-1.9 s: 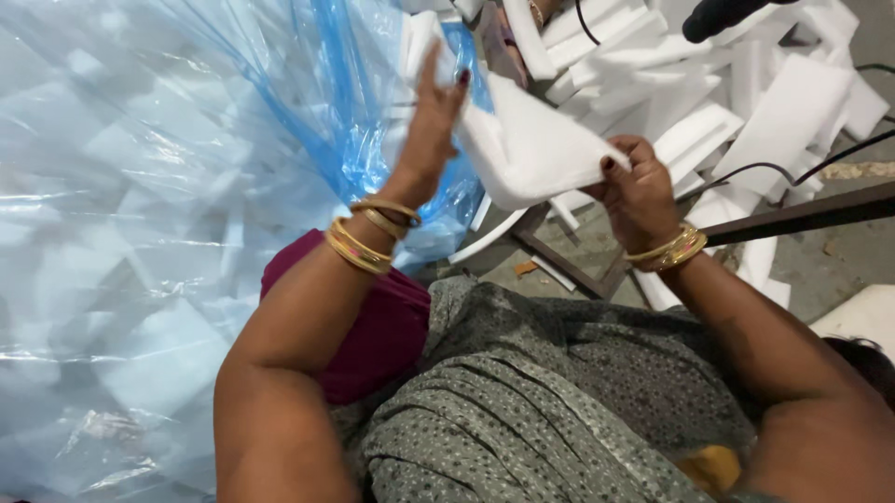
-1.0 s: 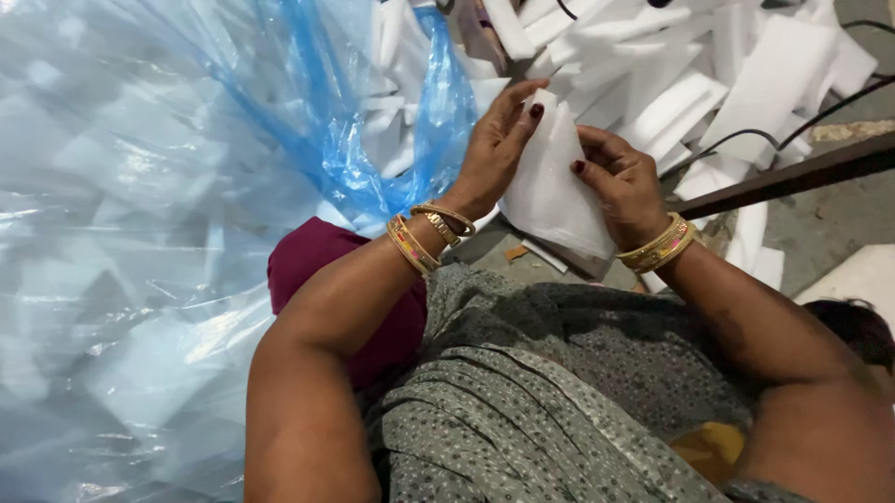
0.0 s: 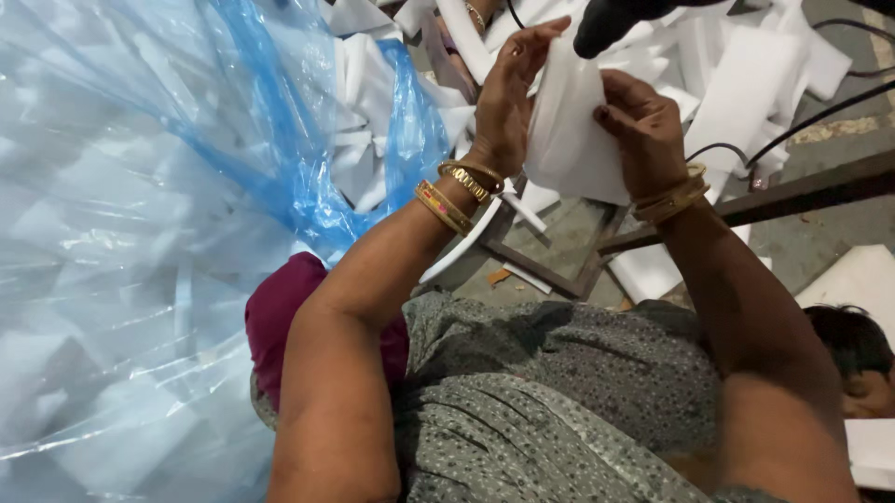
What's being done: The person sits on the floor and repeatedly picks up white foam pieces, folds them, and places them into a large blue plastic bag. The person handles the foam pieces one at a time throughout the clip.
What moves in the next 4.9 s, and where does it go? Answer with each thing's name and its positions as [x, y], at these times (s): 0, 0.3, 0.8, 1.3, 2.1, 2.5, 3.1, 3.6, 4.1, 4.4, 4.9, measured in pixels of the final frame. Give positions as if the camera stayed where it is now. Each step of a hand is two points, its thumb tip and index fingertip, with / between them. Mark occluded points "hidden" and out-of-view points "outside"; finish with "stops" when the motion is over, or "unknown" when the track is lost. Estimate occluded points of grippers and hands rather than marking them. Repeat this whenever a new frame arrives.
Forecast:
folded white foam corner piece: [573, 129] [580, 112] [528, 212] [509, 233] [505, 222] [416, 268] hidden hidden hidden hidden hidden
left hand: [522, 55]/[551, 43] [527, 19]/[558, 16] [497, 136]/[524, 121] [468, 158]/[486, 129] [449, 138]/[469, 119] [444, 214]/[437, 172] unknown
right hand: [597, 111]/[592, 76] [607, 90]/[603, 59] [541, 193]/[531, 159] [516, 216]/[504, 189] [513, 196]/[506, 167] [519, 233]/[505, 218] [533, 277]/[521, 254] [580, 185]/[586, 174] [632, 109]/[648, 133] [598, 101]/[603, 109] [549, 153]/[550, 150]

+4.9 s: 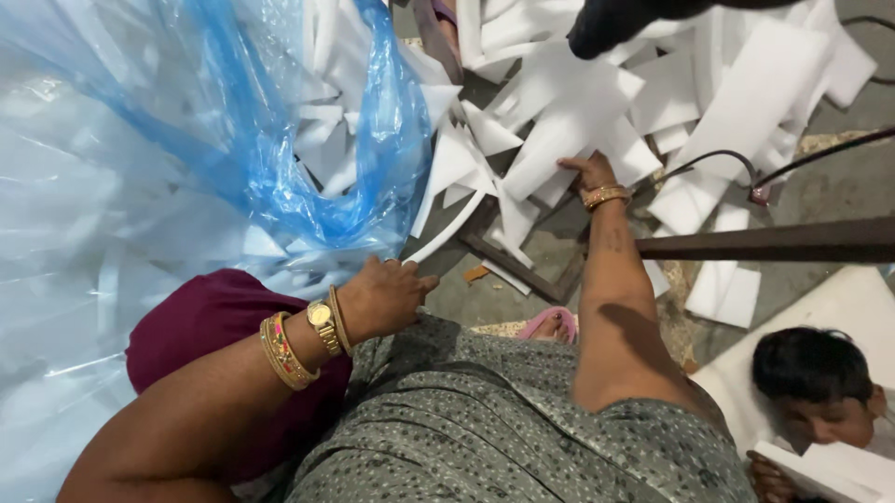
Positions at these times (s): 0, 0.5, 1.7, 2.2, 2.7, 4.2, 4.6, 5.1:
white foam strip with triangular side: hidden hidden hidden hidden hidden hidden [457, 208] [437, 225]
wide rectangular white foam piece: [559, 140] [487, 204] [458, 235] [458, 235] [458, 235] [458, 235] hidden hidden
curved white foam strip: hidden hidden [561, 143] [562, 153] [525, 191] hidden hidden hidden
left hand: [412, 307]/[429, 282] [414, 310]/[437, 285] [413, 310]/[431, 285] [423, 310]/[443, 277] [420, 324]/[443, 285] [427, 307]/[425, 291] [411, 306]/[423, 270] [390, 241]/[366, 174]
right hand: [558, 156]/[559, 152] [522, 234]/[509, 221] [597, 146]/[616, 146] [566, 177]/[569, 168] [546, 220]/[538, 197] [485, 146]/[465, 133] [482, 199]/[466, 181] [449, 206]/[438, 184]

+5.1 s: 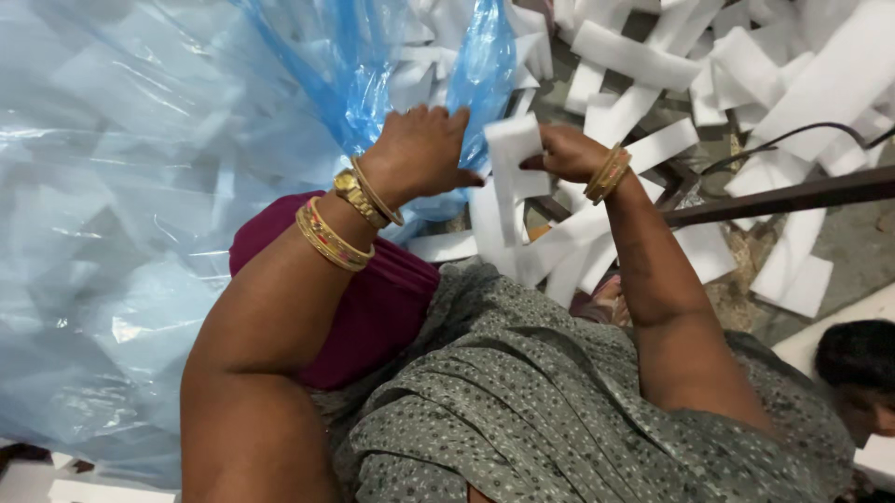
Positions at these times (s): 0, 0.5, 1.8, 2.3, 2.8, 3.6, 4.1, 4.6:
white foam strip with triangular side: [509, 189] [498, 132] [436, 71] [452, 48] [453, 44] [408, 33] [432, 41] [454, 52]
triangular white foam piece: hidden hidden hidden hidden hidden [504, 77] [527, 117] [494, 155]
left hand: [479, 190]/[461, 122] [526, 117]/outside outside outside outside outside [435, 91]/outside [451, 123]/[452, 18]
right hand: [524, 170]/[515, 148] [489, 99]/[477, 88] [522, 107]/[518, 110] [439, 106]/[436, 75] [441, 92]/[448, 60] [525, 84]/[520, 74] [538, 101]/[544, 68] [480, 137]/[486, 70]

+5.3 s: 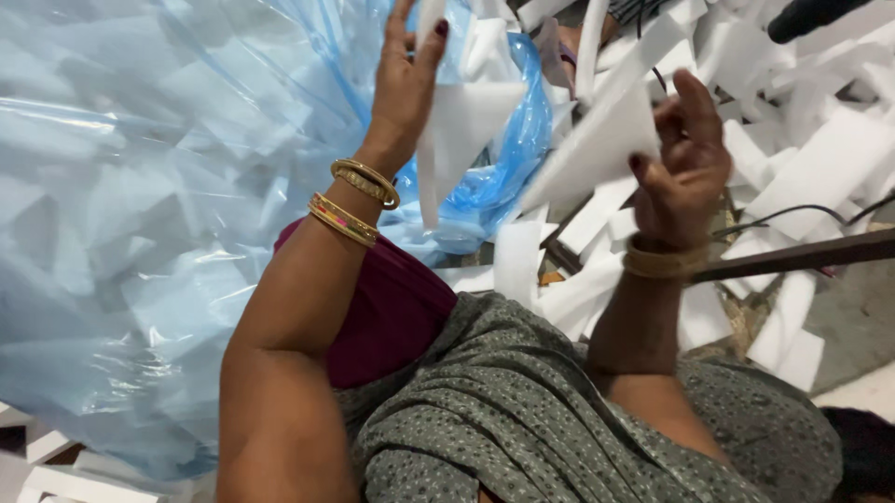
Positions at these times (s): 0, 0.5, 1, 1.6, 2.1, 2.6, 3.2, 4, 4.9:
white foam strip with triangular side: [450, 126] [495, 166] [479, 188] [453, 125] [520, 222] [541, 241] [559, 235] [553, 190] [636, 155]
triangular white foam piece: [601, 147] [577, 113] [514, 126] [554, 132] [580, 176] [599, 207] [640, 203] hidden [597, 290]
left hand: [441, 32]/outside [493, 85]/[483, 54] [497, 100]/[486, 37] [470, 48]/outside [544, 141]/[535, 97] [563, 158]/[575, 127] [575, 150]/[585, 127] [538, 113]/[543, 78] [612, 96]/[628, 66]
right hand: [625, 155]/[665, 89] [588, 146]/[607, 133] [543, 152]/[559, 110] [589, 152]/[597, 92] [594, 146]/[604, 114] [610, 199]/[612, 156] [657, 188]/[659, 157] [620, 226]/[613, 201] [671, 175]/[665, 166]

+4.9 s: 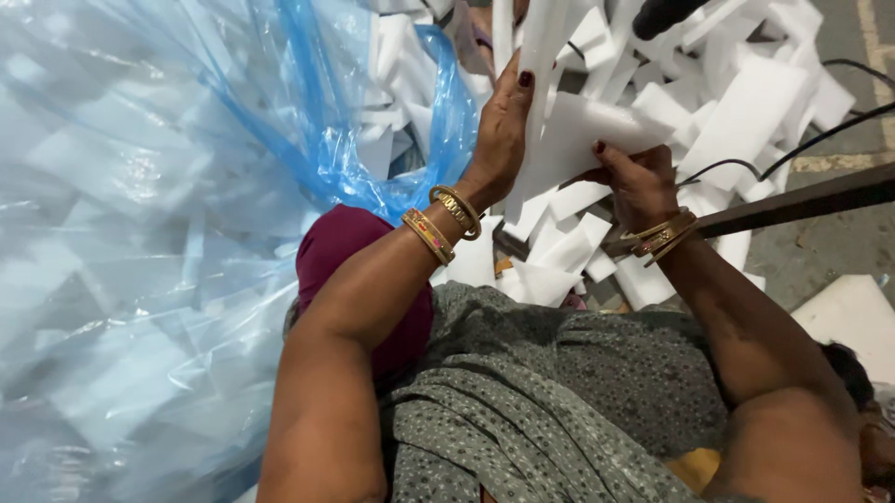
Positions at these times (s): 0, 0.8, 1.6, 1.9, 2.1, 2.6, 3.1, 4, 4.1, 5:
white foam strip with triangular side: [562, 129] [635, 93] [534, 136] [511, 164] [491, 167] [450, 175] [449, 170] [384, 145] [378, 151] [470, 209]
triangular white foam piece: [543, 284] [543, 284] [543, 284] [543, 284] [543, 284] [543, 284] [543, 284] [503, 197] [483, 214] [492, 148]
left hand: [526, 75]/[537, 42] [599, 39]/outside [485, 89]/[527, 70] [466, 83]/[477, 53] [448, 84]/[466, 76] [422, 86]/[426, 104] [422, 89]/[417, 54] [378, 74]/[349, 37] [373, 76]/[347, 39] [463, 125]/[450, 76]
right hand: [599, 142]/[593, 134] [681, 110]/[675, 93] [571, 141]/[568, 129] [548, 149]/[544, 143] [532, 175]/[531, 183] [561, 216]/[565, 205] [548, 278]/[529, 266] [525, 232]/[525, 209] [521, 221]/[521, 200] [535, 187]/[523, 154]

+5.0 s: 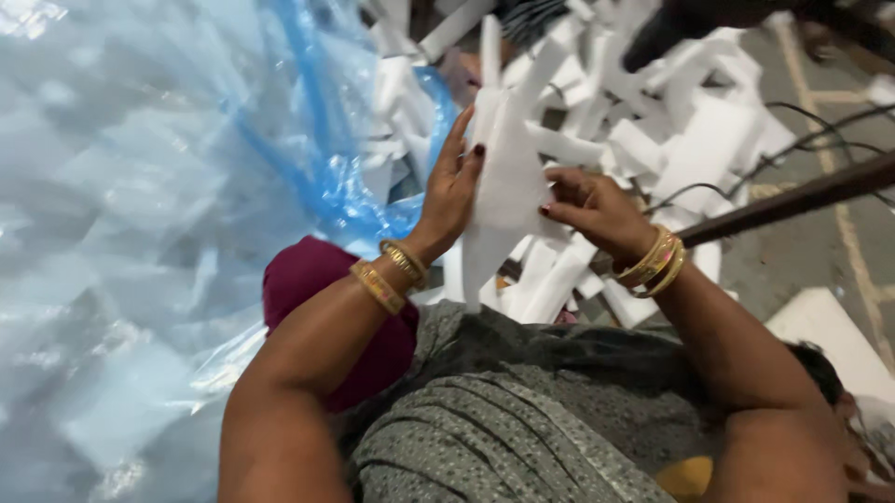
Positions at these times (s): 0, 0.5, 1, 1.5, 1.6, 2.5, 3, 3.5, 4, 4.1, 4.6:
white foam strip with triangular side: [481, 231] [486, 238] [500, 245] [504, 249] [504, 249] [573, 190] [587, 199] [567, 254] [525, 267] [522, 268] [510, 275]
triangular white foam piece: [515, 175] [553, 220] [545, 199] [544, 194] [543, 195] [626, 147] [645, 149] [617, 191] [565, 213] [560, 213] [551, 220]
left hand: [477, 152]/[466, 107] [495, 160]/[500, 127] [501, 160]/[509, 130] [504, 161]/[514, 133] [505, 160]/[515, 133] [570, 97]/[589, 97] [579, 90]/[603, 87] [555, 165]/[567, 126] [520, 195]/[525, 144] [518, 198]/[523, 146] [519, 203]/[522, 157]
right hand: [544, 211]/[532, 180] [572, 225]/[549, 203] [557, 206]/[554, 160] [562, 200]/[556, 158] [562, 200]/[557, 157] [632, 141]/[624, 107] [658, 133]/[656, 116] [626, 194]/[617, 149] [574, 210]/[565, 164] [566, 210]/[559, 164] [557, 212]/[551, 164]

